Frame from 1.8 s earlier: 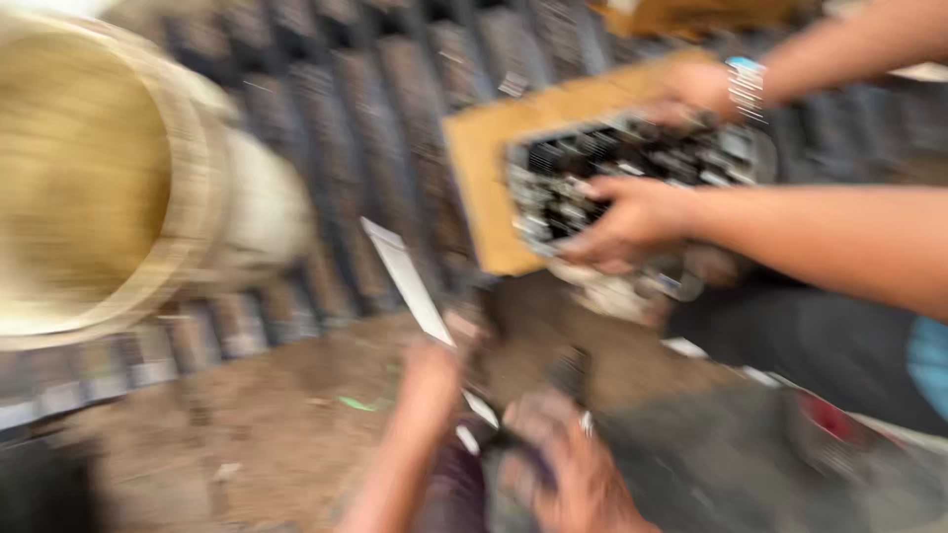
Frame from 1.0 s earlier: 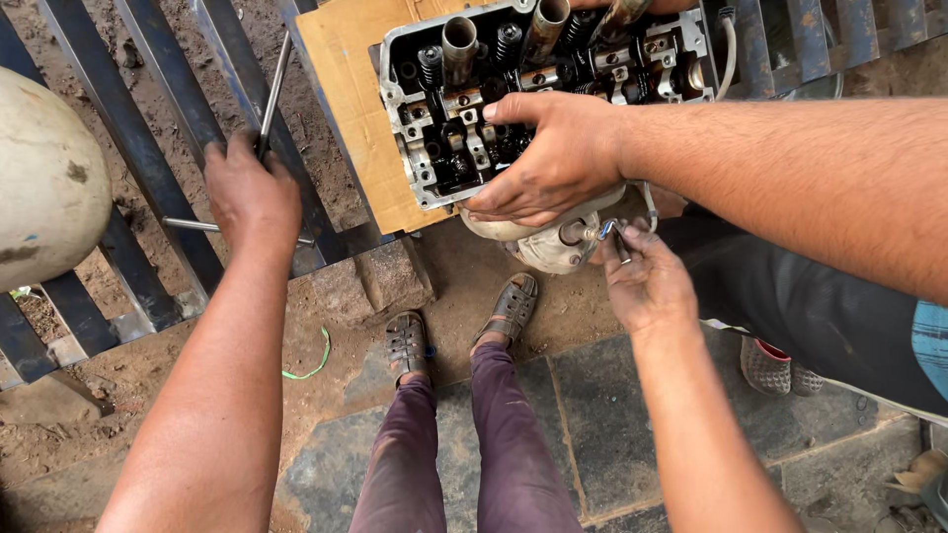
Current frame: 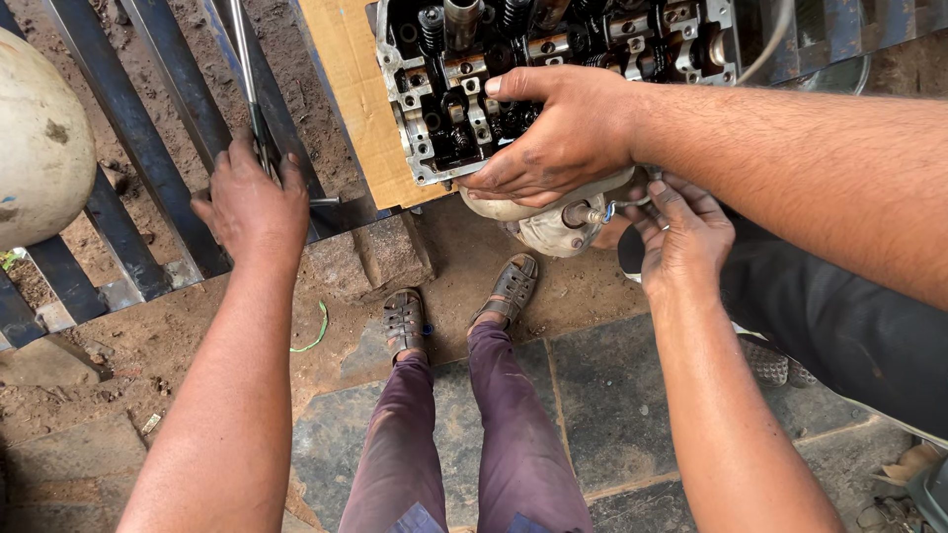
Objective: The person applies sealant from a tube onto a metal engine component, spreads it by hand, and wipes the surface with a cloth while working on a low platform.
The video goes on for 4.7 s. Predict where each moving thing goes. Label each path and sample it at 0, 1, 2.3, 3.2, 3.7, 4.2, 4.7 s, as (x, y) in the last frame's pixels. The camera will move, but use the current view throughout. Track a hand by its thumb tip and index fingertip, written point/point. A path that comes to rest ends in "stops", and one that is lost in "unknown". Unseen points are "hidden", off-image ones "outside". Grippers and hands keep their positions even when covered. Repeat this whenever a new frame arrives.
metal T-handle socket wrench: (256, 118) (278, 186) stops
left hand: (288, 160)/(236, 123) (391, 226)/(368, 204) (620, 221)/(608, 215) (615, 210)/(597, 220) (604, 210)/(596, 223) (601, 207)/(591, 220) (608, 203)/(598, 212)
right hand: (654, 186)/(665, 179) (638, 188)/(650, 175) (634, 176)/(631, 175) (618, 197)/(620, 187) (611, 201)/(615, 191) (615, 214)/(612, 199) (617, 196)/(619, 189)

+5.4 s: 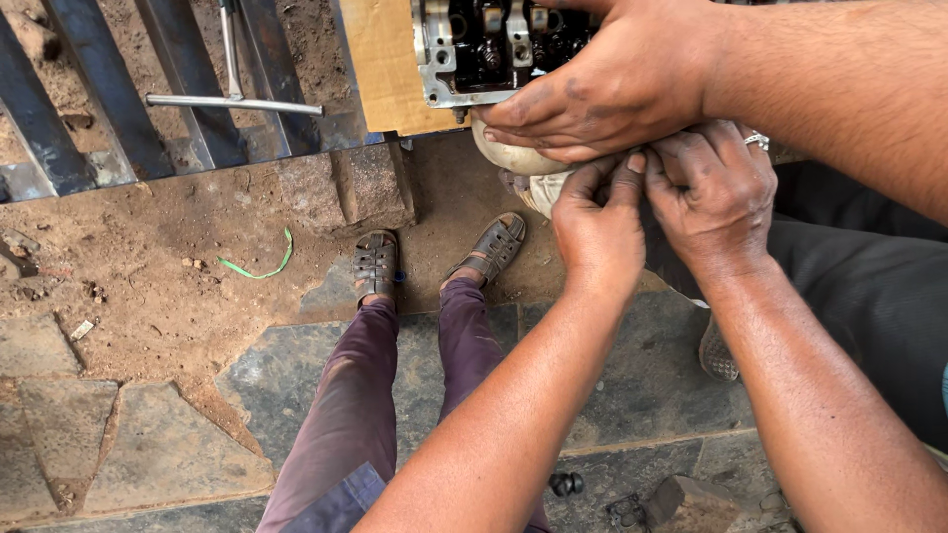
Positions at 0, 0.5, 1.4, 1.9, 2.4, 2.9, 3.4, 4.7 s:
left hand: (638, 150)/(633, 150) (647, 160)/(646, 139) (650, 163)/(639, 154) (659, 169)/(645, 156) (650, 167)/(638, 163) (639, 162)/(637, 172) (636, 170)/(626, 180) (641, 174)/(632, 164)
right hand: (653, 157)/(665, 151) (662, 163)/(672, 169) (664, 160)/(672, 162) (658, 161)/(666, 155) (655, 159)/(661, 144) (653, 160)/(653, 147) (651, 162)/(670, 148) (657, 152)/(668, 151)

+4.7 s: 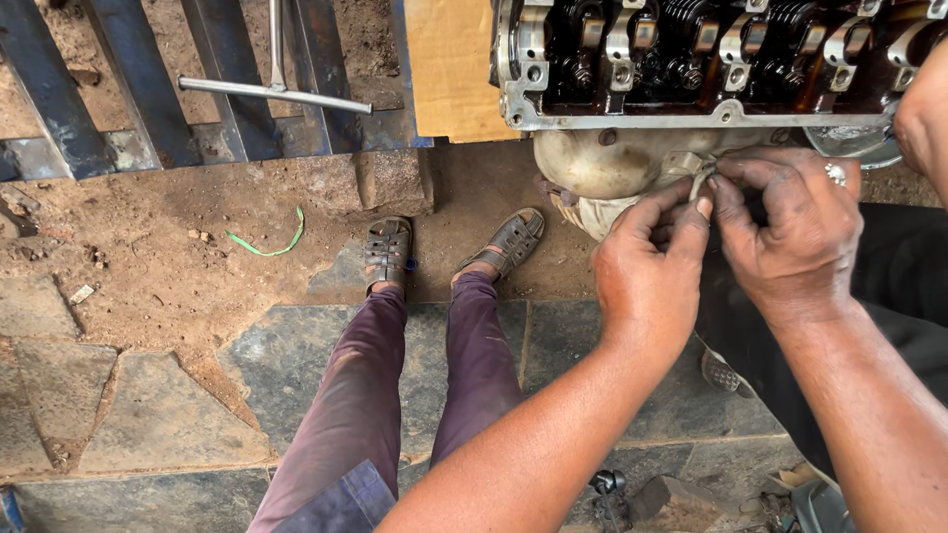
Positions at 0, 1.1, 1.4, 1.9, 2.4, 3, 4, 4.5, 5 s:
engine cylinder head with exhaust manifold: (711, 74) (711, 74) (711, 74) (711, 74) (711, 74) (711, 74) (701, 12) (624, 73) (619, 85)
left hand: (706, 204)/(691, 189) (666, 191)/(695, 159) (682, 186)/(690, 167) (722, 170)/(717, 133) (689, 335)/(685, 254) outside outside outside outside
right hand: (718, 178)/(733, 179) (810, 153)/(780, 159) (814, 143)/(806, 139) (821, 151)/(785, 145) (777, 333)/(649, 289) (716, 199)/(722, 182) outside (818, 90)/(793, 101) (817, 106)/(797, 118)

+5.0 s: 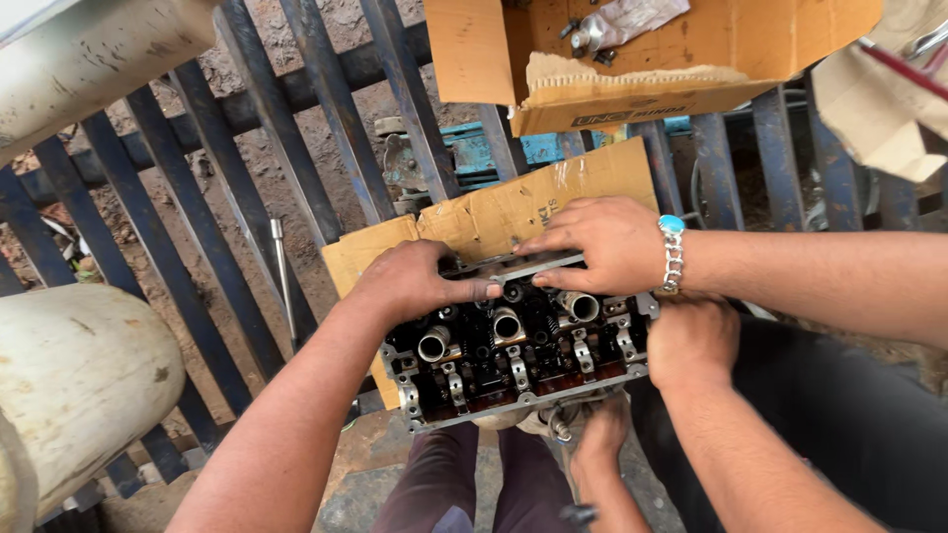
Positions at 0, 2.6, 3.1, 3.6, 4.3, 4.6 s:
engine cylinder head with exhaust manifold: (518, 343) hidden hidden (525, 291) (536, 347) (561, 403)

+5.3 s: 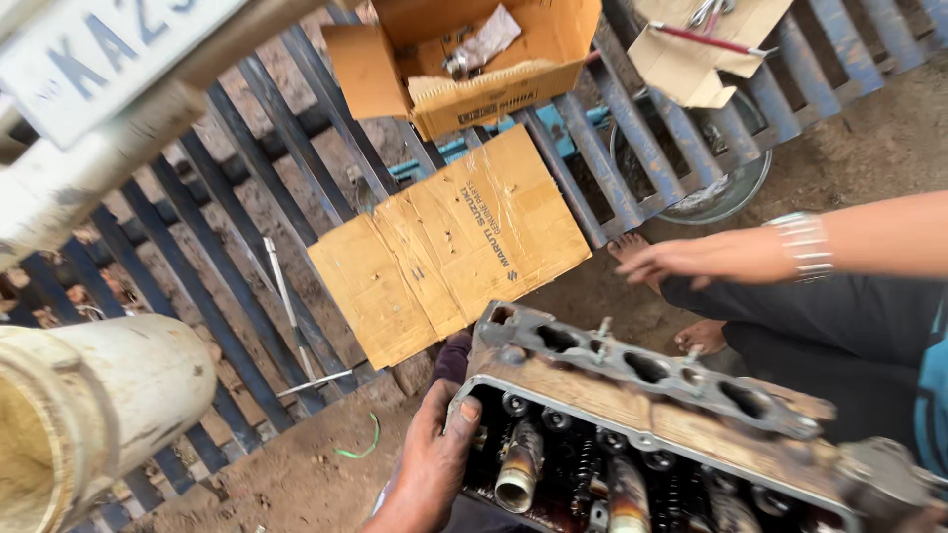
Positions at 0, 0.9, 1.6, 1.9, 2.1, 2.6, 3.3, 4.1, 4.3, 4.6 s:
engine cylinder head with exhaust manifold: (667, 444) (556, 224) (441, 288) (396, 315) (396, 326) (409, 330) (400, 334) (398, 330) (398, 344) (438, 323)
left hand: (474, 404)/(478, 409) (327, 18)/(415, 95) (221, 77)/(348, 102) (186, 130)/(230, 131) (198, 158)/(248, 147) (161, 220)/(270, 205) (228, 322)/(257, 331) (300, 333)/(329, 314) (299, 342)/(326, 325) (319, 286)/(344, 279)
right hand: (656, 258)/(613, 271) (701, 400)/(785, 355) (524, 412)/(563, 360) (495, 325)/(537, 268) (589, 84)/(659, 29) (474, 438)/(492, 395) (396, 467)/(435, 389) (495, 140)/(527, 148) (518, 147)/(541, 152) (641, 183)/(648, 188)

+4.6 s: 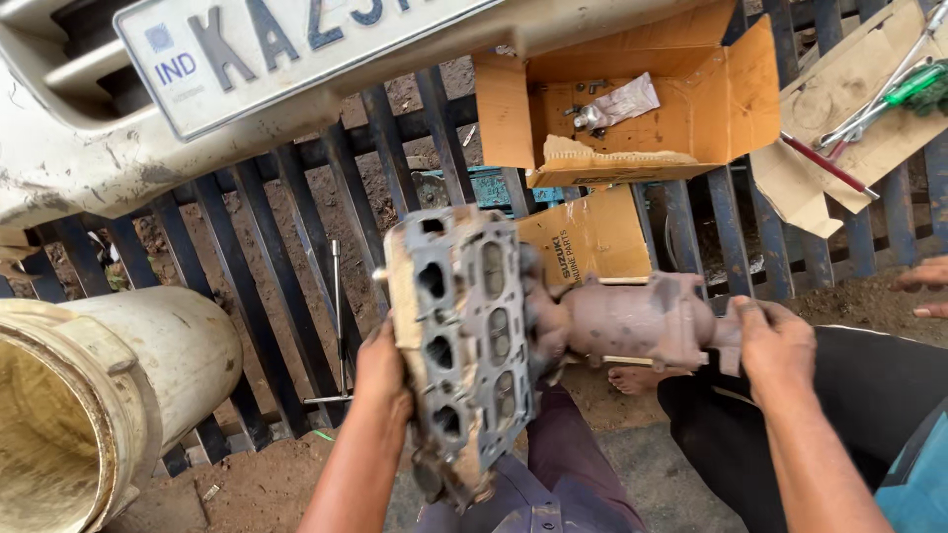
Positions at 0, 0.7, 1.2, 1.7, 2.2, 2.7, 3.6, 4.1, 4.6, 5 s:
engine cylinder head with exhaust manifold: (474, 348) (571, 249) (530, 246) (512, 251) (488, 272) (580, 352) stops
dirty cloth rag: hidden hidden hidden hidden hidden hidden outside outside outside (927, 468)
left hand: (390, 305)/(413, 300) (459, 208)/(485, 220) (457, 196)/(475, 223) (445, 239)/(444, 250) (427, 265)/(442, 270) (415, 405)/(441, 400) (287, 270)/(690, 283) (910, 86)/outside outside outside
right hand: (737, 293)/(737, 295) (769, 241)/(776, 259) (771, 242)/(793, 260) (757, 245)/(791, 253) (776, 257)/(801, 260) (677, 476)/(691, 469) outside outside outside (936, 405)/(886, 316)

